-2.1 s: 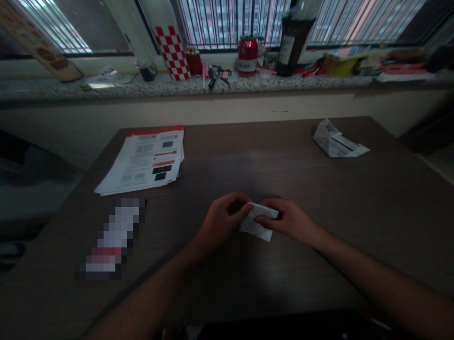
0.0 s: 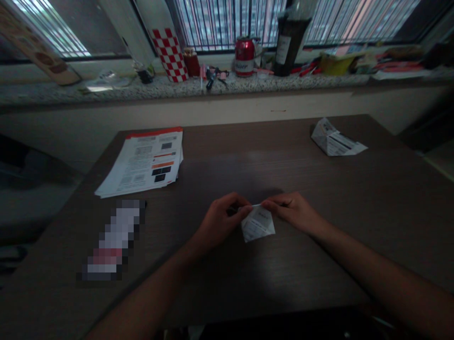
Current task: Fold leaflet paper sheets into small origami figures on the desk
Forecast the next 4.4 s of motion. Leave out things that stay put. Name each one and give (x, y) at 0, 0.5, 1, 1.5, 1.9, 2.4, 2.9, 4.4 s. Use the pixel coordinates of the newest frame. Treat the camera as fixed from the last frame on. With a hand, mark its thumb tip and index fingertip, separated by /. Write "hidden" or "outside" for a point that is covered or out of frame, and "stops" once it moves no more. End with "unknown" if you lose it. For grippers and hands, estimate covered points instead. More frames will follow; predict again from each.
small folded leaflet origami boat: (258, 223) (250, 207) (250, 207) (254, 203) (253, 203) stops
left hand: (252, 207)/(250, 211) (241, 196)/(240, 201) (241, 195)/(240, 199) (241, 200)/(243, 200) (241, 201)/(243, 196) (249, 216)/(259, 208) (253, 230)/(262, 214) (253, 232)/(264, 211)
right hand: (261, 205)/(260, 213) (259, 209)/(257, 216) (261, 206)/(257, 215) (265, 200)/(264, 203) (263, 200)/(253, 188) (268, 198)/(254, 187) (267, 199)/(251, 186) (262, 207)/(252, 186)

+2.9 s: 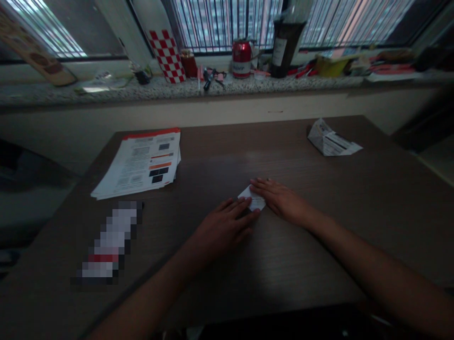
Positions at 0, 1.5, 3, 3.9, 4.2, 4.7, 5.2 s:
small folded leaflet origami boat: (252, 199) (251, 200) (250, 204) (252, 219) (253, 217) (253, 211) (248, 196)
left hand: (251, 230)/(260, 214) (251, 233)/(262, 211) (241, 195)/(239, 199) (250, 204)/(246, 210) (249, 202)/(246, 208) (239, 193)/(236, 198) (221, 187)/(220, 183)
right hand: (265, 199)/(248, 187) (260, 207)/(249, 186) (257, 207)/(251, 191) (254, 207)/(257, 215) (256, 205)/(258, 212) (262, 197)/(259, 200) (269, 189)/(269, 188)

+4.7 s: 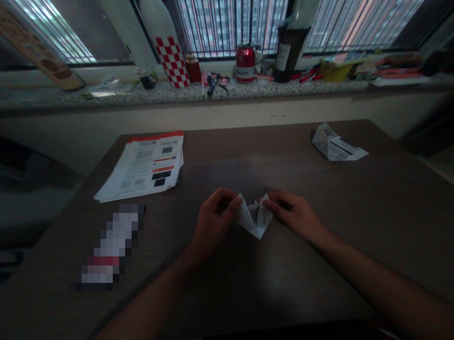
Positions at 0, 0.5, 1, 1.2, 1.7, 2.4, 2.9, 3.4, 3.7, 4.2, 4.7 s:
small folded leaflet origami boat: (255, 217) (250, 201) (250, 199) (251, 199) (250, 199) (254, 200) (254, 201) (255, 204) (255, 206) (256, 211) (256, 215)
left hand: (242, 199)/(238, 204) (223, 192)/(222, 187) (220, 196)/(224, 194) (221, 196)/(226, 196) (224, 200)/(233, 195) (240, 213)/(246, 199) (239, 208)/(245, 199) (239, 204)/(242, 202) (239, 204)/(242, 206) (240, 206)/(243, 208) (247, 211)/(246, 212)
right hand: (265, 203)/(261, 206) (272, 195)/(272, 193) (277, 192)/(278, 190) (277, 192)/(277, 191) (274, 194)/(268, 191) (271, 203)/(264, 197) (268, 209)/(259, 200) (271, 206)/(262, 198) (273, 204)/(265, 202) (270, 203)/(263, 206) (267, 208)/(263, 210)

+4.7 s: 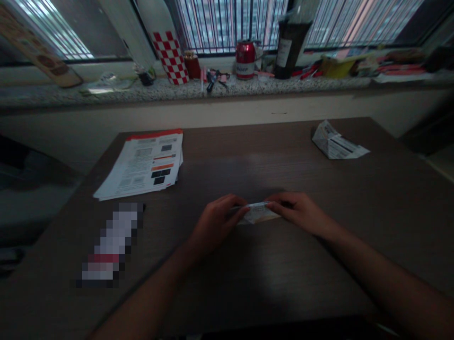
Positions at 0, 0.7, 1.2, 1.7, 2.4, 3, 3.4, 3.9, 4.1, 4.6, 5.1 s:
small folded leaflet origami boat: (256, 213) (257, 218) (256, 222) (256, 223) (256, 216) (255, 217) (256, 218) (256, 213) (256, 213) (255, 209) (254, 197)
left hand: (247, 209)/(246, 210) (250, 213)/(250, 216) (255, 215)/(254, 218) (254, 216)/(253, 219) (248, 207)/(247, 210) (247, 207)/(245, 212) (250, 211)/(250, 214) (246, 206)/(245, 211) (245, 206)/(244, 210) (242, 203)/(241, 207) (243, 210)/(247, 207)
right hand: (267, 206)/(263, 208) (261, 212)/(259, 215) (259, 214)/(258, 216) (257, 217)/(257, 218) (265, 208)/(263, 210) (261, 209)/(260, 211) (261, 211)/(260, 213) (264, 205)/(262, 208) (266, 204)/(264, 208) (269, 199)/(267, 204) (269, 205)/(264, 202)

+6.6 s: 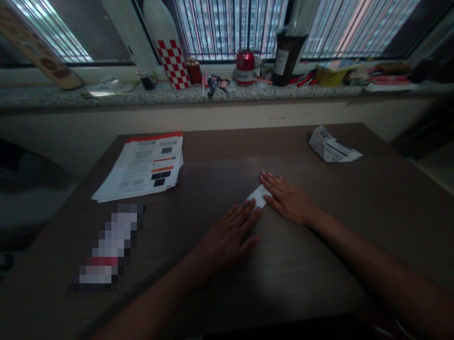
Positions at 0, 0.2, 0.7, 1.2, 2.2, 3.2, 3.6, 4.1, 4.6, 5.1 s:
small folded leaflet origami boat: (258, 197) (259, 197) (255, 201) (256, 204) (257, 202) (255, 183) (260, 189) (262, 193) (263, 193) (261, 199)
left hand: (258, 240)/(262, 211) (258, 239)/(263, 211) (246, 250)/(252, 220) (247, 235)/(251, 220) (250, 209)/(249, 208) (247, 205)/(250, 203) (248, 207)/(252, 206) (245, 204)/(249, 205) (245, 205)/(248, 204) (245, 211)/(249, 195)
right hand: (265, 199)/(259, 177) (264, 199)/(261, 176) (262, 201)/(259, 177) (265, 207)/(256, 190) (264, 210)/(259, 201) (254, 203)/(254, 191) (253, 206)/(252, 193) (256, 210)/(255, 192) (253, 211)/(256, 193) (253, 215)/(258, 194)

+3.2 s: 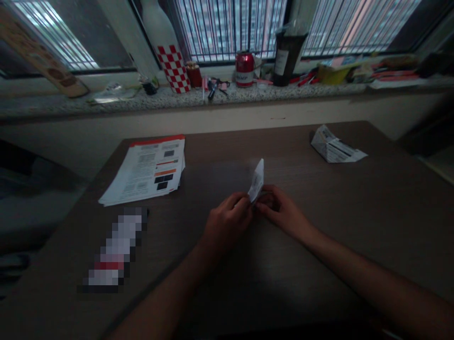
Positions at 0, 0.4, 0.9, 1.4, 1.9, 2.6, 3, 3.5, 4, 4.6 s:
small folded leaflet origami boat: (256, 185) (261, 191) (264, 195) (264, 196) (262, 201) (260, 202) (263, 203) (261, 203) (267, 208) (262, 211)
left hand: (248, 207)/(251, 206) (249, 209)/(253, 208) (247, 207)/(250, 207) (247, 208)/(249, 207) (246, 214)/(250, 197) (248, 217)/(248, 199) (251, 222)/(251, 202) (249, 220)/(250, 203) (254, 220)/(254, 220) (251, 225)/(258, 223)
right hand: (256, 206)/(256, 193) (254, 209)/(254, 195) (257, 212)/(257, 194) (254, 214)/(257, 195) (255, 218)/(259, 196) (255, 221)/(259, 197) (256, 224)/(258, 203) (258, 225)/(258, 202) (264, 228)/(261, 203) (268, 228)/(268, 211)

